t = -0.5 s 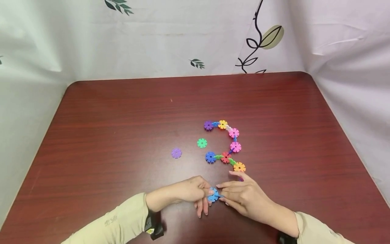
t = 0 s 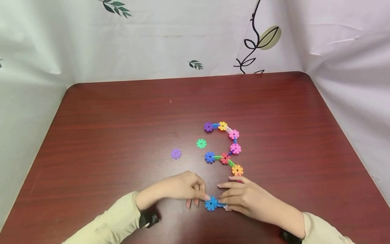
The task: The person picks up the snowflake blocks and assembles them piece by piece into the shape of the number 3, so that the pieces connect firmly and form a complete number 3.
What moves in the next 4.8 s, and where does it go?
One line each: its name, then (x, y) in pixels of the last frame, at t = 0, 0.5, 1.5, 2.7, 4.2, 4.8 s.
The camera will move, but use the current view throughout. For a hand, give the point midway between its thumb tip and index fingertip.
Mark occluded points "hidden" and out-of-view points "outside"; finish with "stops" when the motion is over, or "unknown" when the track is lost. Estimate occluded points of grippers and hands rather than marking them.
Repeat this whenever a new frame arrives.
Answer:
multicolored snowflake block chain: (225, 159) (226, 158) (227, 157) (227, 158) (227, 168) (228, 168)
blue snowflake block: (220, 205) (224, 203) (231, 200) (231, 201) (229, 208) (229, 210)
blue snowflake block: (211, 203) (215, 202) (222, 200) (222, 201) (220, 207) (220, 209)
purple snowflake block: (176, 154) (176, 154) (180, 159) (186, 146) (196, 133) (198, 133)
left hand: (203, 202) (170, 157) (175, 162) (183, 152) (192, 135) (194, 133)
right hand: (220, 210) (241, 166) (233, 167) (237, 146) (200, 135) (202, 136)

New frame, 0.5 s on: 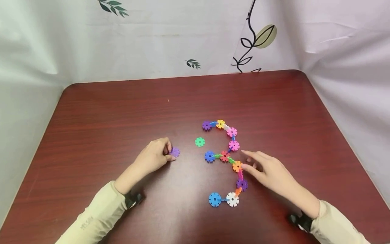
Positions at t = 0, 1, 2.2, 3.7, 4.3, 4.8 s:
multicolored snowflake block chain: (224, 156) (225, 155) (226, 155) (226, 166) stops
blue snowflake block: (224, 200) (230, 197) (231, 198) (229, 205) (228, 207) (228, 211)
blue snowflake block: (215, 199) (222, 198) (222, 199) (220, 204) (219, 206) (219, 210)
purple snowflake block: (175, 152) (178, 158) (185, 145) (194, 131) (196, 131) (197, 136)
left hand: (169, 156) (174, 161) (181, 151) (190, 133) (192, 132) (196, 142)
right hand: (239, 163) (232, 165) (235, 143) (198, 133) (200, 134) (200, 139)

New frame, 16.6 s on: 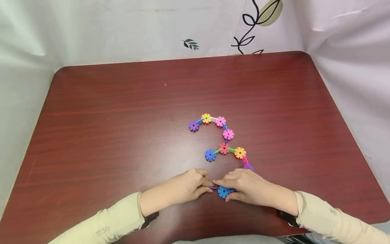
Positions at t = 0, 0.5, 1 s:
right hand: (218, 195) (228, 198) (224, 198)

